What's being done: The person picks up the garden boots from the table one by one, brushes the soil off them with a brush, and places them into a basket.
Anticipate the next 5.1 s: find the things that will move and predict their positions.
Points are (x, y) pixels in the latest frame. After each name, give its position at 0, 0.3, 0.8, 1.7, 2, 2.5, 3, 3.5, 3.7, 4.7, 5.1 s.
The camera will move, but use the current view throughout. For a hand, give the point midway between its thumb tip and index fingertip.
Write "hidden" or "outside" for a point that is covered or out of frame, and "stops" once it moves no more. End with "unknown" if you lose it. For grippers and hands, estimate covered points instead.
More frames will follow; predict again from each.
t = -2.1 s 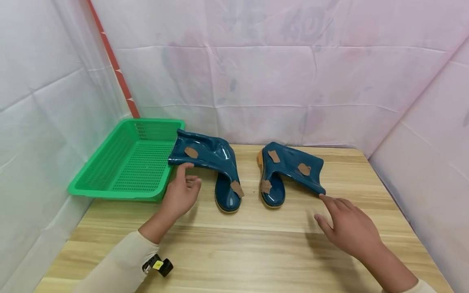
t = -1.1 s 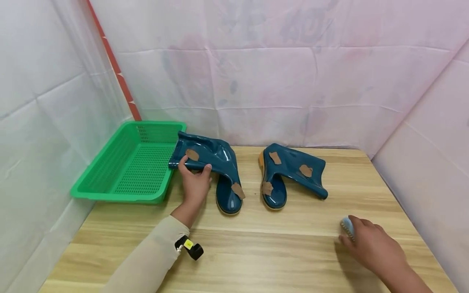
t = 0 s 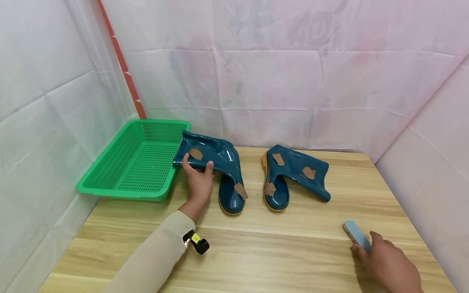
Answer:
dark teal rubber boot: (217, 160) (216, 160) (217, 159) (230, 163) (232, 169) (242, 183) (241, 183) (240, 186) stops
light blue brush: (361, 239) (361, 239) (360, 236) (357, 228) (355, 226) (337, 219) (285, 208) (252, 187) (249, 189) (254, 194) (251, 192)
oval brown mud patch: (196, 154) (196, 153) (196, 150) (227, 142) (231, 150) (242, 168) (242, 168) (245, 167) (243, 168) stops
angular brown mud patch: (240, 190) (241, 190) (240, 191) (226, 206) (204, 208) hidden hidden hidden hidden hidden hidden
left hand: (202, 157) (202, 158) (202, 156) (225, 151) (224, 155) (231, 170) (231, 170) (230, 172) stops
right hand: (370, 247) (372, 249) (371, 246) (367, 234) (364, 231) (346, 224) (295, 211) (261, 193) (258, 195) (262, 199) (258, 197)

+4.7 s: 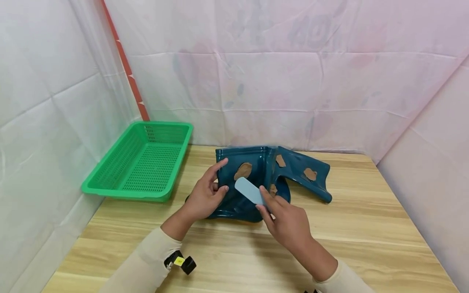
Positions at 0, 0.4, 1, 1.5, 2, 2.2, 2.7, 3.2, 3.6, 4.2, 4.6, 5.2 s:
dark teal rubber boot: (239, 186) (238, 187) (239, 188) (238, 187) (237, 187) (238, 187) (237, 186) (237, 187) (237, 187) (238, 187) (237, 184) (227, 178)
light blue brush: (255, 195) (251, 192) (246, 191) (258, 195) (254, 191) (258, 191) (257, 190) (248, 191) (262, 188) (266, 184) (268, 185) (269, 188)
oval brown mud patch: (243, 171) (244, 171) (245, 172) (244, 172) (243, 170) (243, 171) (243, 169) (244, 171) (251, 165) (231, 271) stops
left hand: (231, 174) (230, 176) (230, 176) (230, 175) (229, 176) (230, 176) (228, 176) (229, 177) (230, 176) (230, 175) (229, 172) (218, 164)
right hand: (262, 199) (259, 197) (256, 197) (266, 200) (262, 197) (267, 197) (265, 195) (258, 196) (271, 192) (275, 190) (277, 191) (278, 194)

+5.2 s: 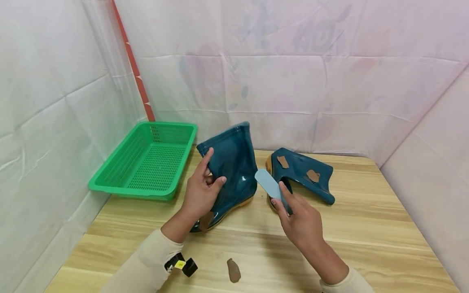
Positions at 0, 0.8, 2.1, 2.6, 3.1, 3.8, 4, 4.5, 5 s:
light blue brush: (273, 189) (256, 208) (251, 223) (258, 228) (246, 226) (243, 227) (253, 228) (246, 229) (255, 225)
angular brown mud patch: (207, 221) (234, 226) (236, 230) (236, 227) (238, 234) (238, 235) (237, 232) (238, 236) (238, 231)
right hand: (281, 195) (265, 212) (260, 228) (266, 231) (255, 231) (253, 232) (261, 233) (256, 233) (263, 231)

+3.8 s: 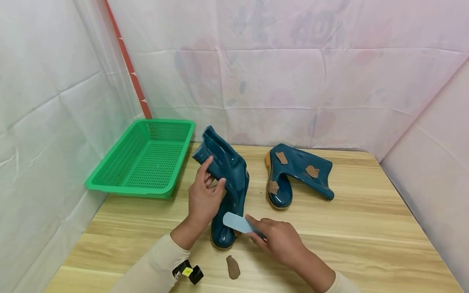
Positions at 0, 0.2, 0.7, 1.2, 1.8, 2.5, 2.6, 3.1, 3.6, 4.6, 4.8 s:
light blue brush: (243, 225) (252, 225) (245, 227) (254, 222) (261, 225) (263, 227) (267, 227) (271, 223) stops
angular brown mud patch: (237, 233) (237, 230) (238, 233) (237, 229) (242, 225) (243, 224) (245, 225) (249, 232) stops
left hand: (222, 170) (222, 170) (223, 169) (223, 170) (223, 170) (222, 171) (222, 170) (216, 168) (208, 149) (227, 146) (227, 147)
right hand: (252, 229) (261, 230) (255, 230) (262, 228) (269, 229) (272, 231) (276, 230) (280, 227) stops

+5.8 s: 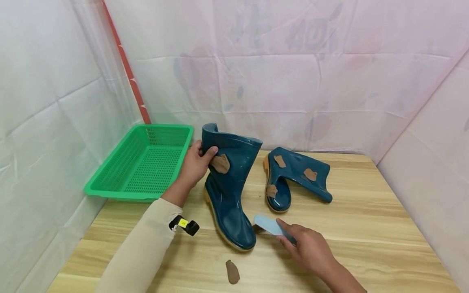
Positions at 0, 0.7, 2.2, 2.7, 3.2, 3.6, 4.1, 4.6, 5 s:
dark teal rubber boot: (229, 186) (223, 179) (222, 185) (220, 185) (217, 187) (214, 189) stops
light blue brush: (274, 227) (288, 226) (283, 221) (278, 218) (252, 195) (230, 183) (223, 181) (227, 192) (222, 194)
angular brown mud patch: (257, 230) (258, 240) stops
wide brown mud patch: (220, 164) (215, 160) (216, 170) (215, 172) (214, 173) (208, 176) (207, 181) (212, 175) (214, 175)
left hand: (218, 145) (207, 148) (203, 173) (203, 172) (201, 174) (199, 177) (200, 179) stops
right hand: (282, 231) (296, 231) (292, 227) (286, 222) (262, 199) (241, 186) (231, 185) (235, 198) (230, 198)

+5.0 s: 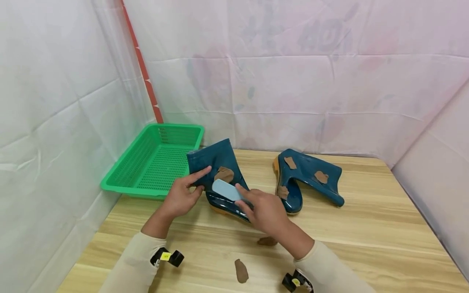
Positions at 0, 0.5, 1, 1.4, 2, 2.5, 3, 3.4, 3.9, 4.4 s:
light blue brush: (232, 193) (236, 188) (244, 183) (248, 187) (250, 185) (246, 190) (241, 193) (236, 188) (245, 181) (256, 179)
right hand: (240, 197) (244, 194) (251, 190) (254, 190) (256, 189) (254, 193) (248, 197) (247, 193) (253, 187) (262, 184)

